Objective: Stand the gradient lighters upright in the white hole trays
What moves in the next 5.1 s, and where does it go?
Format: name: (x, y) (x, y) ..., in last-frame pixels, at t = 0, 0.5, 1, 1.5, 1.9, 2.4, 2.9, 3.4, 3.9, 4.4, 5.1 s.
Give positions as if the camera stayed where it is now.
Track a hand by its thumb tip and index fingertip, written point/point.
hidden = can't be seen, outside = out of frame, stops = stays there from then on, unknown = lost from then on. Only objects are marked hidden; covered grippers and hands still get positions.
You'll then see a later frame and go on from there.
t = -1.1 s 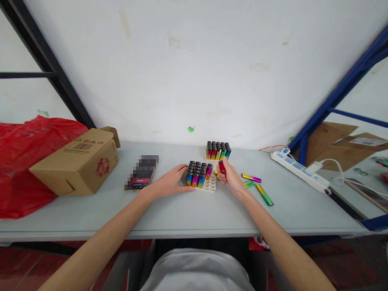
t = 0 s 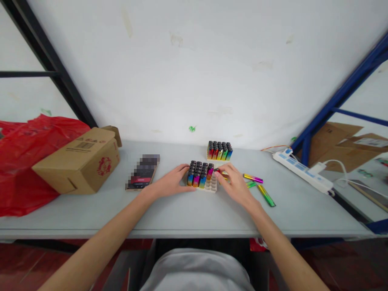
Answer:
red-gold gradient lighter: (221, 172) (210, 174) stops
silver-gold gradient lighter: hidden (225, 178) (226, 177) (232, 167) (227, 165) (226, 171) (224, 176) (211, 180) stops
silver-gold gradient lighter: (222, 172) (222, 172) (222, 172) (222, 172) (222, 172) (222, 172) (222, 172) (222, 172) (222, 172) (235, 164) (230, 169)
right hand: (216, 172)/(216, 175) (213, 174)/(212, 176) (227, 176)/(228, 177) (233, 169)/(233, 169) (225, 156)/(222, 162) (223, 161)/(227, 177) (224, 165)/(217, 172) (211, 175)/(213, 179) (230, 173)/(229, 169) (232, 157)/(230, 157) (221, 169)/(228, 180)

